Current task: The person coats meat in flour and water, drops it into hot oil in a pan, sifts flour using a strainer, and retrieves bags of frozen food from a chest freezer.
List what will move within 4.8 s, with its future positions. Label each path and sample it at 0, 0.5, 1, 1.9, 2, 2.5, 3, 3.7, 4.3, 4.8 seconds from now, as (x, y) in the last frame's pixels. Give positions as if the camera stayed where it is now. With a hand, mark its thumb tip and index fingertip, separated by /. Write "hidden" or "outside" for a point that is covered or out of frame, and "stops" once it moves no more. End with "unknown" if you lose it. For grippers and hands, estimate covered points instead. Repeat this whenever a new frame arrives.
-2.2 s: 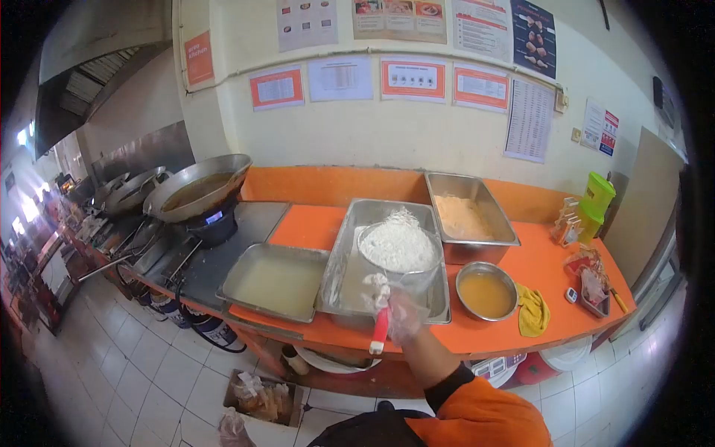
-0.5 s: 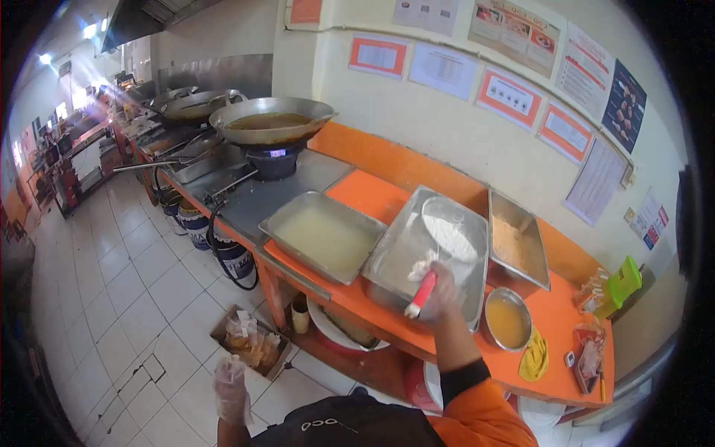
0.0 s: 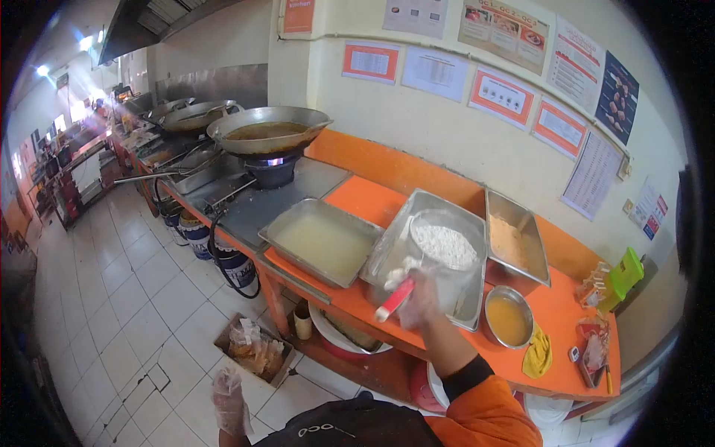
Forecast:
red-handled mesh strainer: (441, 245) (448, 250) (454, 242) (447, 241) (452, 244) (461, 241) (452, 255) (450, 262) (459, 247) (456, 231)
left hand: (236, 379)/(231, 374) (241, 379)/(234, 371) (249, 371)/(246, 361) (243, 367)/(242, 355) (247, 370)/(245, 357) (254, 372)/(243, 362) (247, 377)/(247, 367) (241, 380)/(229, 369) (236, 378)/(224, 367) (247, 374)/(235, 365)
right hand: (412, 266)/(408, 262) (403, 266)/(399, 267) (405, 253)/(399, 251) (401, 256)/(395, 256) (401, 261)/(395, 261) (417, 257)/(414, 257) (399, 270)/(393, 271) (397, 269)/(393, 268) (403, 258)/(399, 257) (422, 227)/(417, 226)

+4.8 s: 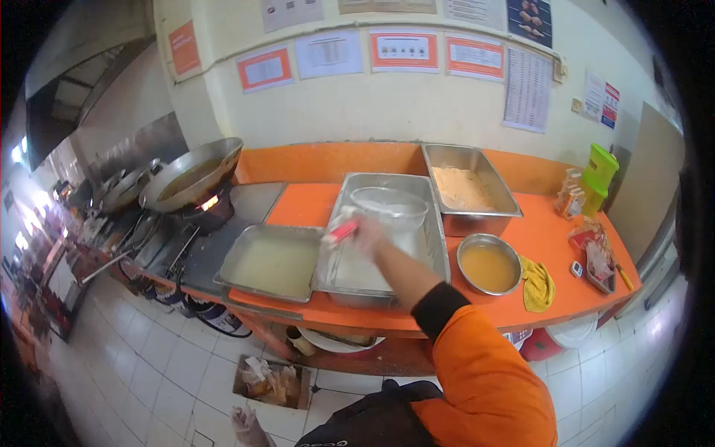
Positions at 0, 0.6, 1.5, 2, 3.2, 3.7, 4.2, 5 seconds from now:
red-handled mesh strainer: (388, 207) (378, 191) (362, 247) (370, 235) (239, 276) (215, 370) (253, 375) (243, 368)
left hand: (253, 414)/(240, 409) (256, 410)/(246, 407) (257, 406)/(246, 402) (253, 421)/(243, 416) (234, 432)/(220, 428) outside outside outside
right hand: (349, 217)/(345, 218) (387, 176)/(378, 175) (337, 282)/(332, 286) (335, 285)/(331, 288) (266, 345)/(264, 341) (242, 390)/(243, 390) (273, 390)/(275, 389) (268, 379)/(269, 382)

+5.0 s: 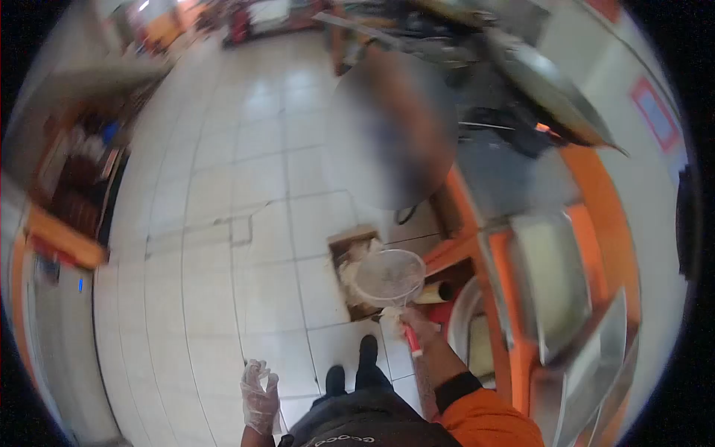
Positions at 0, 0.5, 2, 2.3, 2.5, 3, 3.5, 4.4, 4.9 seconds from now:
red-handled mesh strainer: (391, 280) (652, 308) (618, 347) (618, 347) (618, 347) (618, 347) (618, 347) hidden hidden
left hand: (274, 377)/(258, 365) (375, 353)/(361, 325) (576, 398)/(589, 381) (575, 401)/(591, 383) (574, 404)/(589, 384) (581, 418)/(599, 400) (569, 405)/(586, 388) outside/(251, 436) outside
right hand: (397, 320)/(391, 318) (620, 394)/(622, 378) (570, 429)/(574, 418) (568, 419)/(571, 408) (553, 437)/(554, 425) (609, 392)/(605, 386) (612, 373)/(612, 372) outside outside

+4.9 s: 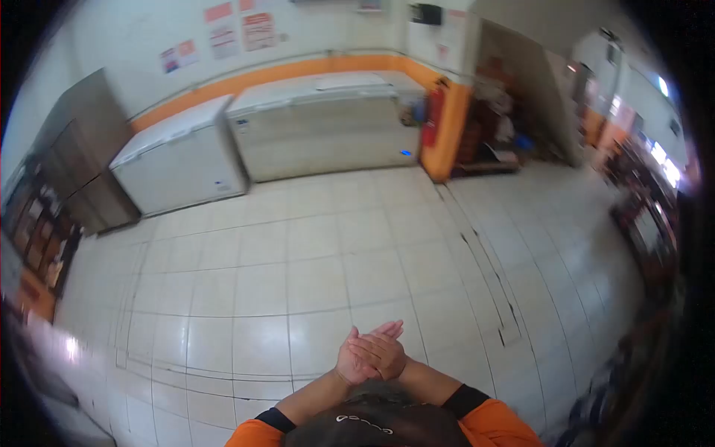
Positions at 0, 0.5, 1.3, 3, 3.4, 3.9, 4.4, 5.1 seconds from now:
white chest freezer lid: (143, 142) (143, 142) (143, 142) (134, 148) (117, 122) (126, 107) stops
left hand: (354, 322)/(395, 322) (280, 325)/(265, 305) (188, 256)/(191, 249) (106, 240)/(105, 245) (104, 176)/(102, 174) (131, 156)/(132, 153) (141, 152)/(142, 154) (131, 141)/(132, 137)
right hand: (357, 362)/(359, 338) (250, 319)/(242, 326) (185, 202)/(178, 219) (132, 171)/(135, 170) (120, 124)/(121, 120) (126, 93)/(128, 87) stops

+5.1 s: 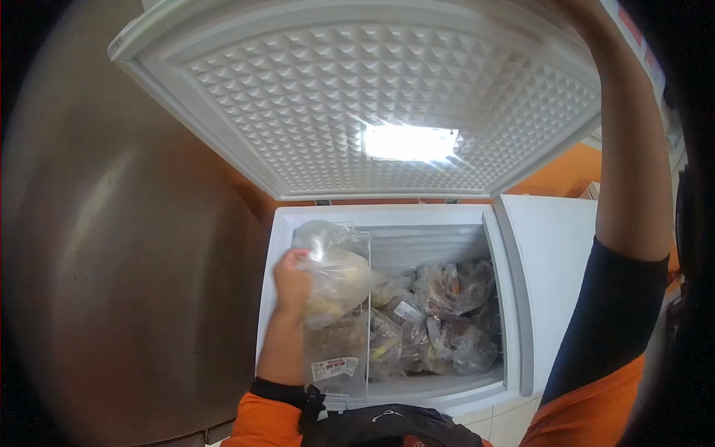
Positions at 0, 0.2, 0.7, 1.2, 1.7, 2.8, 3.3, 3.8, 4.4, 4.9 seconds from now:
white chest freezer lid: (380, 98) (380, 97) (381, 101) (381, 102) (394, 102) (398, 109) (398, 108) (398, 111) (404, 116) (400, 110)
knotted clear bag of pale frozen food: (333, 285) (290, 279) (295, 281) (331, 290) stops
flat frozen food pack with red and white label: (336, 354) (336, 354) (336, 354) (336, 350) (329, 354) (329, 388) (335, 392) (335, 392) (335, 392) hidden
small clear bag of frozen pieces: hidden hidden hidden hidden (335, 335) (335, 335) (335, 336) (330, 373) (252, 323) (327, 374)
left hand: (304, 273)/(307, 253) (243, 274)/(242, 247) (263, 266)/(268, 243) (331, 362)/(313, 346) (294, 332)/(294, 333) (316, 393)/(305, 377) (336, 344)/(322, 327) (353, 378)/(353, 375) (256, 350)/(253, 331) (336, 322)/(324, 303)

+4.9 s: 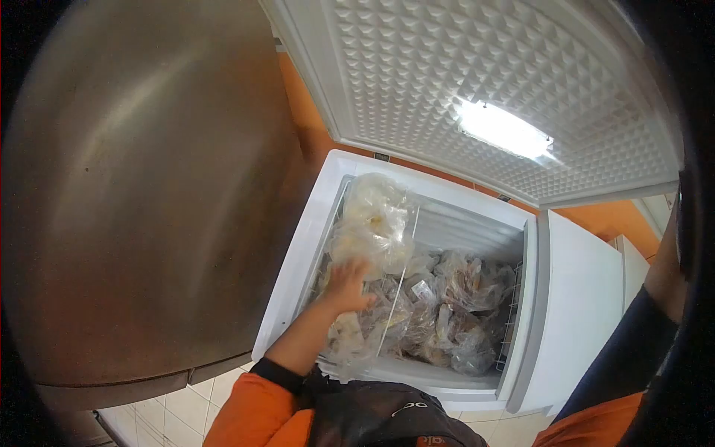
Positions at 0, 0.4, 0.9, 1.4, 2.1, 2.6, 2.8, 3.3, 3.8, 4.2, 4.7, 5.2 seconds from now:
white chest freezer lid: (486, 95) (485, 80) (483, 85) (494, 80) (493, 78) (504, 69) (511, 66) (520, 74) (524, 77) (524, 77) (531, 82) (531, 82)
knotted clear bag of pale frozen food: (366, 248) (380, 285) (383, 314) (378, 307) (378, 307) (378, 307) (378, 307) (378, 307) (378, 307) (379, 300) (366, 317) (376, 334)
loose-topped clear bag of frozen food: (377, 201) (377, 201) (377, 201) (377, 201) (378, 238) (385, 220) (382, 233) (378, 235) (387, 194) (397, 240) stops
left hand: (372, 287)/(366, 265) (388, 318)/(393, 307) (365, 360)/(371, 354) (391, 206)/(379, 190) (391, 262)/(390, 260) (368, 205)/(380, 196) (372, 231)/(392, 223) (366, 256)/(390, 239) (364, 206)/(363, 206) (381, 328)/(372, 301) (338, 359)/(331, 339) (350, 370)/(348, 362)

